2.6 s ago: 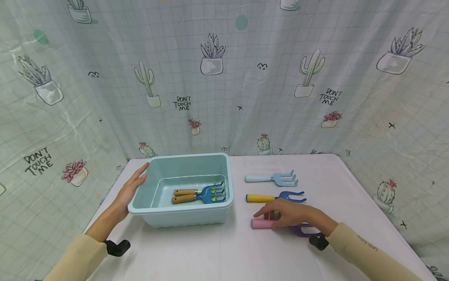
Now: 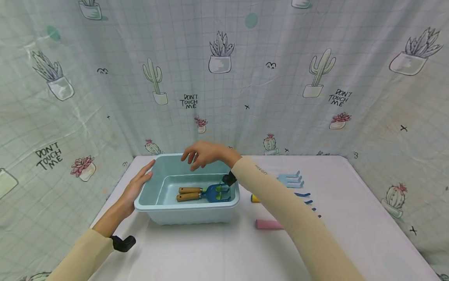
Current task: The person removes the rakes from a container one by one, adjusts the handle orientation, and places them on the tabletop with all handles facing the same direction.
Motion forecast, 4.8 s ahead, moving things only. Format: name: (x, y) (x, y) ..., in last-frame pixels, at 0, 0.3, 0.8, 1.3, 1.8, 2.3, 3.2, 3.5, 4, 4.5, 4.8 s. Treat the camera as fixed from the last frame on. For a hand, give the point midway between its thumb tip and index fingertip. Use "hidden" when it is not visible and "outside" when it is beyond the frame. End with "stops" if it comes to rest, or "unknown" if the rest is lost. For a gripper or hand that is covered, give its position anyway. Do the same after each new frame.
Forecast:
green rake with wooden handle: (201, 190) (201, 190) (201, 190) (201, 190) (198, 188) (195, 183) (193, 178) (191, 176) (191, 170) (192, 165) (193, 165)
blue rake with wooden handle: (203, 195) (203, 195) (203, 195) (203, 195) (203, 195) (197, 194) (194, 195) (193, 194) (192, 192) (196, 189) (196, 189)
right hand: (184, 166) (182, 174) (181, 185) (185, 189) (180, 188) (177, 182) (173, 179) (172, 177) (173, 172) (174, 167) (175, 165)

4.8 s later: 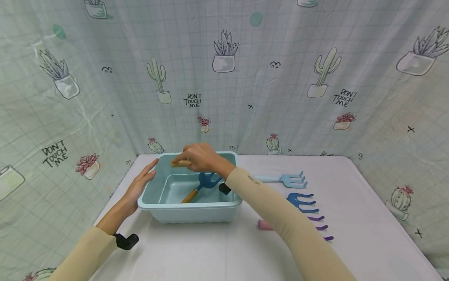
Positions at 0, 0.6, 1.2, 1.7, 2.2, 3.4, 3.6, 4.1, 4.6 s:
green rake with wooden handle: (196, 164) (199, 166) (200, 165) (200, 162) (201, 159) (248, 145) (263, 149) (297, 156) (326, 166)
blue rake with wooden handle: (199, 188) (203, 187) (205, 186) (204, 184) (202, 197) stops
right hand: (178, 164) (182, 170) (183, 167) (183, 162) (183, 161) (230, 146) (244, 149) (278, 156) (305, 166)

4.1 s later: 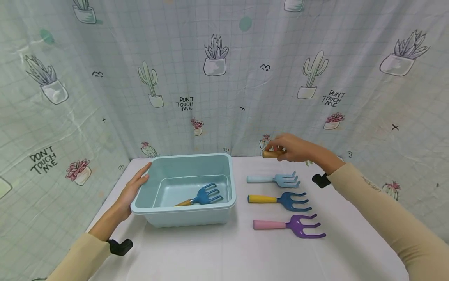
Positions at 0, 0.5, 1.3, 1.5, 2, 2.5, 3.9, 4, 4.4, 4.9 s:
green rake with wooden handle: (288, 156) (319, 165) (334, 183) (333, 187) (331, 189) (331, 190) (318, 191) stops
right hand: (270, 156) (297, 165) (313, 183) (311, 187) (310, 189) (311, 190) (287, 163) (282, 159) (256, 150) (221, 153)

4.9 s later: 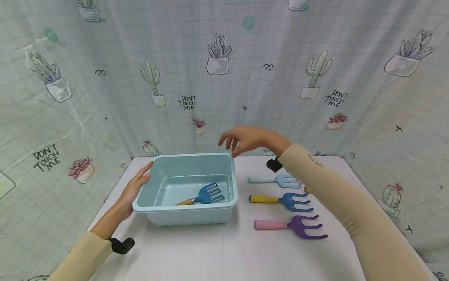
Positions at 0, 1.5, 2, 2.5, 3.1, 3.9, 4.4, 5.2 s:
blue rake with wooden handle: (199, 198) (199, 198) (199, 198) (198, 199) (194, 192) (195, 174) (201, 159) (238, 148)
right hand: (223, 152) (191, 194) (194, 197) (198, 195) (197, 188) (195, 174) (202, 158) (240, 148)

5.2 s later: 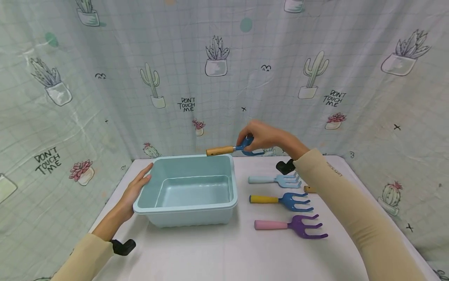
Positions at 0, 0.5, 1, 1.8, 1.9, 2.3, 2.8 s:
blue rake with wooden handle: (236, 148) (268, 154) (306, 169) (343, 201) (345, 204) (348, 213) (350, 216)
right hand: (239, 149) (272, 156) (309, 173) (347, 206) (350, 209) (354, 218) (353, 223)

